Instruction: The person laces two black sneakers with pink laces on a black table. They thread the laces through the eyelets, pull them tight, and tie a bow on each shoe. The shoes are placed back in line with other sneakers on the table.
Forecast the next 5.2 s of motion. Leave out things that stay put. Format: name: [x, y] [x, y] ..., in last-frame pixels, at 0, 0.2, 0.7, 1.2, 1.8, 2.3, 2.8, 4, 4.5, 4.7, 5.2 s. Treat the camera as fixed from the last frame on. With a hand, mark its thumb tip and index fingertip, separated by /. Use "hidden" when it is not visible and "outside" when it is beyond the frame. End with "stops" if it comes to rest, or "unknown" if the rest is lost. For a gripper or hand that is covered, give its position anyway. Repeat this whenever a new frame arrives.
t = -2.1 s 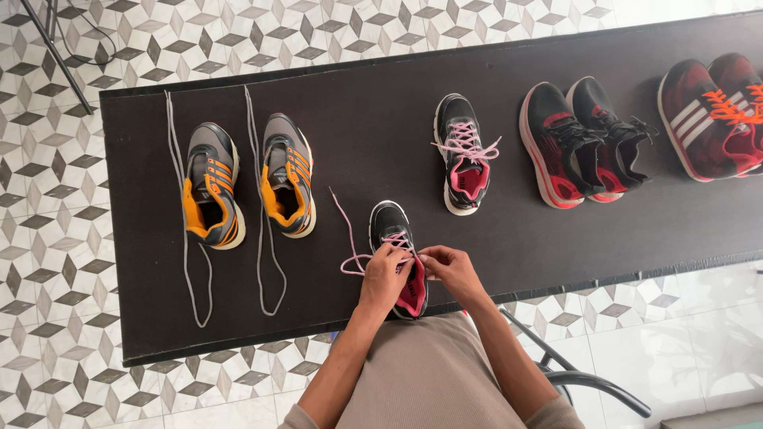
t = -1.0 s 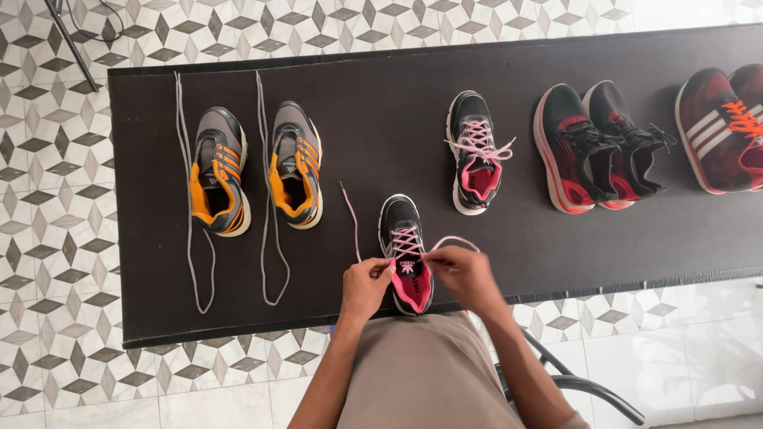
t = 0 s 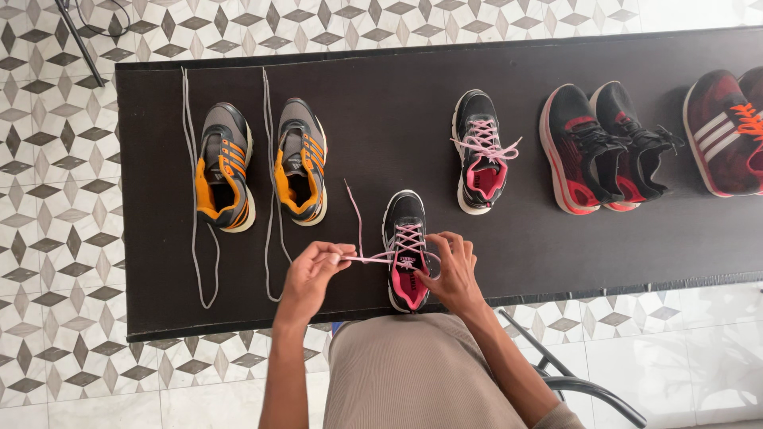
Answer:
pink shoelace: [399, 248] [398, 248] [395, 247] [397, 246] [396, 245] [396, 246] [400, 238] [400, 234] [414, 245] [414, 246] [404, 237]
left hand: [338, 253]/[346, 254] [326, 255]/[334, 256] [295, 246]/[301, 244] [341, 285]/[350, 280] [353, 257]/[352, 257] [362, 298]/[377, 279] [411, 267]/[411, 260] [411, 263]/[409, 250] [394, 268]/[389, 246] [396, 266]/[388, 249] [401, 273]/[405, 256]
right hand: [417, 274]/[426, 238] [414, 274]/[428, 241] [421, 269]/[428, 252] [424, 269]/[426, 250] [421, 268]/[425, 250] [419, 266]/[423, 254] [426, 261]/[423, 253] [437, 247]/[433, 247] [567, 224]/[565, 223] [520, 230]/[516, 224] [422, 269]/[426, 255]

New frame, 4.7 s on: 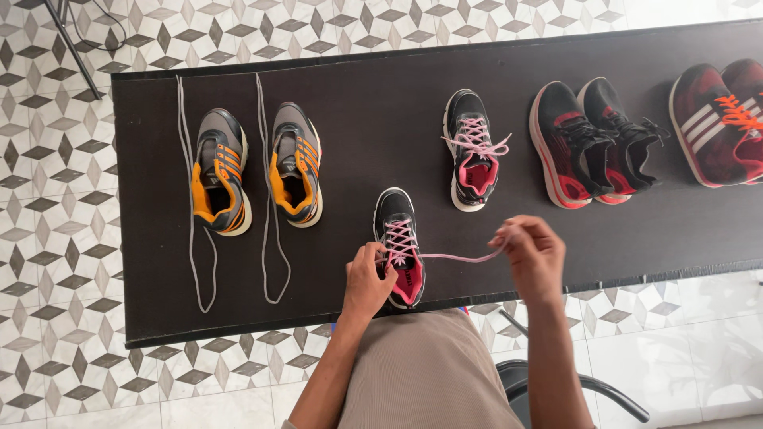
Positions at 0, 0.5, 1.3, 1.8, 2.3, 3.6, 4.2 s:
left hand: [391, 268]/[384, 250] [397, 274]/[400, 257] [400, 264]/[391, 246] [396, 272]/[378, 255] [397, 279]/[381, 272] [394, 237]/[401, 226] [395, 252]/[400, 235]
right hand: [513, 228]/[508, 222] [417, 269]/[421, 256] [411, 263]/[418, 247] [409, 270]/[422, 262] [419, 279]/[428, 282] [414, 266]/[410, 232] [407, 268]/[394, 255]

